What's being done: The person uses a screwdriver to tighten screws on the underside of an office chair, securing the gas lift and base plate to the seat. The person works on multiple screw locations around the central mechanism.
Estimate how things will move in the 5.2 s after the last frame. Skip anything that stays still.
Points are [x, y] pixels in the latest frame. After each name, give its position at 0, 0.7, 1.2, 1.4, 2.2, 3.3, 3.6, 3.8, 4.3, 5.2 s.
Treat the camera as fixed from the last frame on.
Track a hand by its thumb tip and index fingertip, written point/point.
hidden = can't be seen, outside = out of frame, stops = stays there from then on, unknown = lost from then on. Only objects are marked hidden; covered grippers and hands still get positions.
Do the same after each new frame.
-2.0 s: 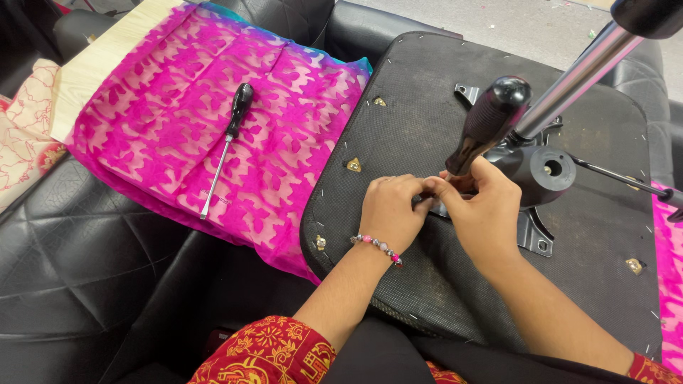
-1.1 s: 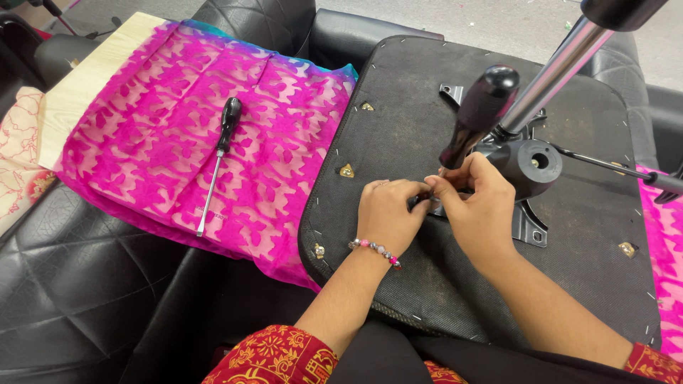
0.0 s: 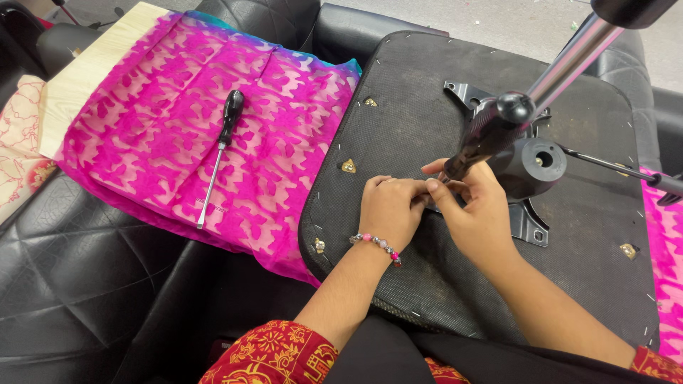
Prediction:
large screwdriver with ribbed black handle: [472, 151] [474, 155] [465, 147] [473, 135] [455, 150] [464, 140] [462, 137] [457, 145] [442, 153] [461, 165]
left hand: [427, 192]/[431, 192] [429, 195]/[427, 195] [425, 196]/[430, 197] [442, 202]/[431, 192] [438, 199]/[430, 196] stops
right hand: [434, 179]/[432, 169] [429, 183]/[443, 174] [440, 183]/[440, 171] [441, 174]/[446, 163] [447, 186]/[438, 146] [431, 155]/[463, 143] [431, 155]/[469, 154] [428, 171]/[459, 154] [440, 181]/[440, 152] [440, 190]/[451, 155]

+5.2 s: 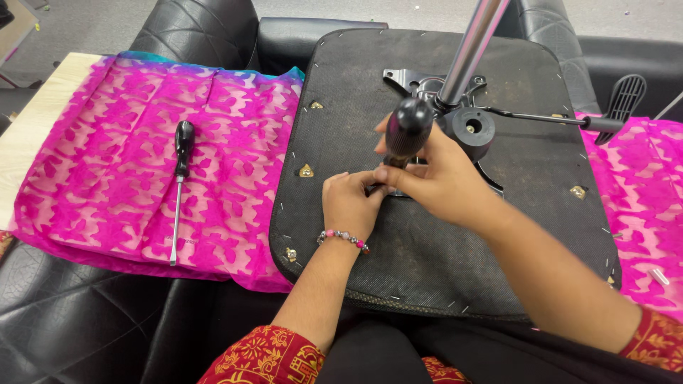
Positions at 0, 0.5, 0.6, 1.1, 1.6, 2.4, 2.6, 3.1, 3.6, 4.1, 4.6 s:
large screwdriver with ribbed black handle: [401, 147] [418, 131] [419, 133] [396, 137] [383, 144] [404, 139] [388, 142] [400, 133] [409, 135] [393, 131] [398, 134]
left hand: [391, 182]/[384, 182] [395, 181]/[386, 178] [397, 181]/[387, 178] [392, 188]/[383, 184] [392, 182]/[387, 182] [392, 179]/[387, 172] [393, 174]/[389, 171] [400, 174]/[398, 170] [390, 179]/[389, 176] [397, 173]/[398, 169] [389, 180]/[388, 179]
right hand: [382, 174]/[386, 139] [394, 149]/[393, 141] [396, 151]/[397, 144] [371, 150]/[381, 141] [346, 158]/[368, 169] [367, 117]/[383, 154] [344, 143]/[374, 159] [358, 141]/[390, 154] [372, 109]/[396, 146] [359, 152]/[351, 136] [364, 120]/[378, 153]

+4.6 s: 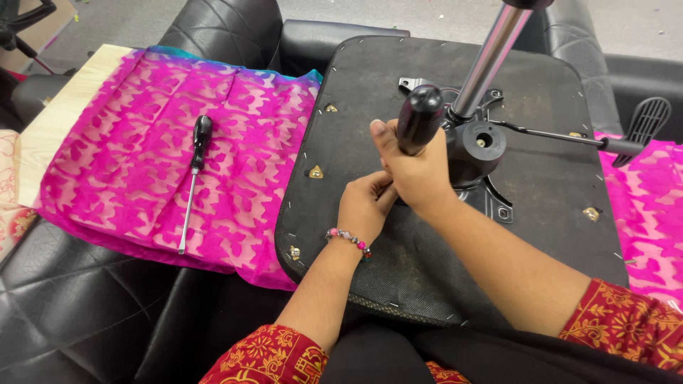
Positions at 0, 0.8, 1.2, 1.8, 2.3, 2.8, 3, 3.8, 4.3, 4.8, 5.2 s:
large screwdriver with ribbed black handle: [410, 141] [510, 203] [610, 244] [627, 239] [591, 217] [609, 225] [602, 222] [503, 210] [555, 136] [572, 34] [533, 34]
small brass-coloured screw: hidden hidden hidden hidden [640, 257] outside [658, 218] hidden hidden [394, 98] [402, 65]
left hand: [398, 186]/[397, 185] [406, 196]/[409, 184] [494, 223]/[481, 206] [564, 244]/[532, 253] [539, 224]/[510, 237] [555, 238]/[520, 245] [556, 246]/[512, 255] [448, 232]/[455, 223] [410, 164]/[412, 156] [398, 108]/[393, 103] [404, 74]/[398, 71]
right hand: [375, 125]/[388, 159] [464, 199]/[453, 192] [549, 213]/[545, 218] [648, 268]/[622, 255] [646, 270]/[646, 255] outside [661, 224]/[662, 218] [460, 236]/[455, 223] [472, 158]/[478, 147] [500, 68]/[514, 54] [481, 77]/[486, 64]

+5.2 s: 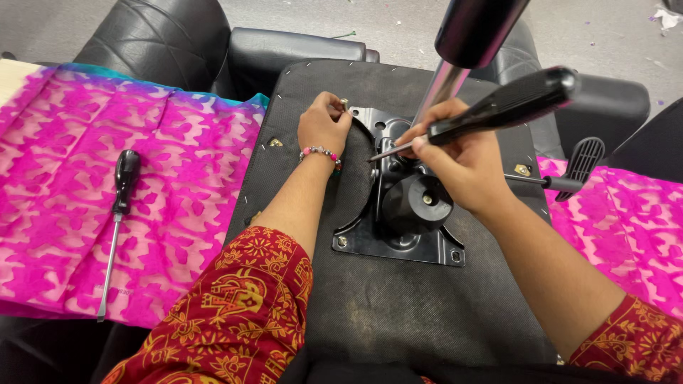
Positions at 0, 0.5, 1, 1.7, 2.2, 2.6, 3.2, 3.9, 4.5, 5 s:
large screwdriver with ribbed black handle: [464, 123] [435, 110] [430, 110] [582, 151] [500, 191] [493, 206] [495, 217] stops
small brass-coloured screw: [345, 103] [339, 105] [337, 101] [342, 131] hidden hidden hidden hidden hidden hidden
left hand: [347, 113]/[341, 109] [347, 109]/[338, 109] [343, 106]/[335, 104] [349, 133]/[351, 133] [379, 151]/[369, 156] [391, 140]/[372, 152] [393, 144]/[374, 162] stops
right hand: [419, 142]/[424, 129] [399, 148]/[400, 133] [399, 148]/[398, 135] [541, 143]/[563, 130] [472, 193]/[481, 196] [487, 217]/[494, 204] [476, 186]/[481, 181] [417, 183]/[448, 164] [430, 185]/[446, 158] [427, 185]/[446, 160]

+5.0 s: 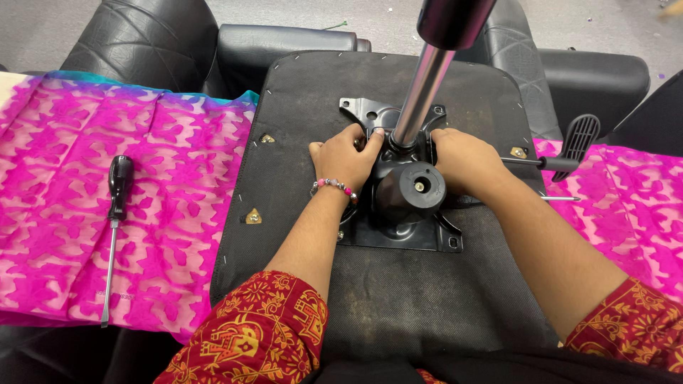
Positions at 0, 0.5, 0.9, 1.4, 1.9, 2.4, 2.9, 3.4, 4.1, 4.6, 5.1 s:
small brass-coloured screw: hidden hidden [435, 151] [462, 126] [443, 108] [443, 112] [443, 115] [440, 110] [444, 112] [444, 111] [437, 112]
left hand: [380, 133]/[365, 153] [370, 125]/[376, 125] [438, 145]/[433, 133] [415, 132]/[417, 150] [421, 164]/[409, 134] [421, 163]/[400, 134] [420, 165]/[404, 139] [420, 165]/[404, 138] [421, 165]/[404, 140] stops
right hand: [421, 174]/[439, 147] [450, 145]/[449, 133] [441, 160]/[432, 142] [469, 127]/[471, 116] [447, 107]/[449, 99] [446, 112]/[445, 104] [443, 110]/[448, 107] [440, 100]/[448, 116] [442, 115]/[443, 108] [443, 94]/[457, 113] [437, 112]/[451, 113]

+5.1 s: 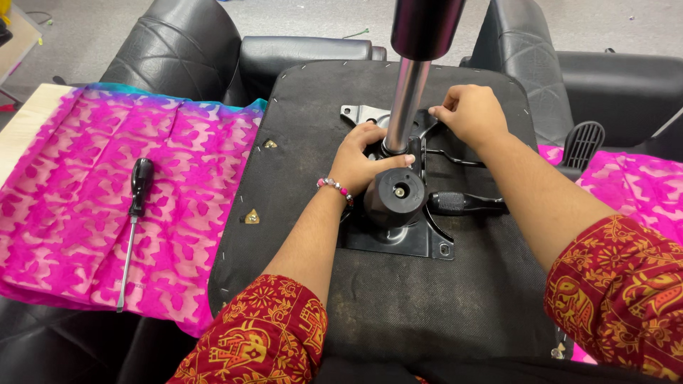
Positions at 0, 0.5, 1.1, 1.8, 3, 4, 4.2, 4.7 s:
left hand: [409, 165]/[396, 144] [409, 166]/[397, 147] [409, 164]/[397, 144] [410, 166]/[398, 146] [413, 136]/[392, 80] [438, 54]/[419, 26] [438, 56]/[416, 24] [429, 113]/[408, 75]
right hand: [432, 112]/[447, 112] [439, 111]/[440, 108] [429, 106]/[441, 111] [440, 112]/[435, 110] [434, 112]/[440, 110] [432, 115]/[434, 113] [432, 118]/[436, 116] [435, 118]/[440, 113]

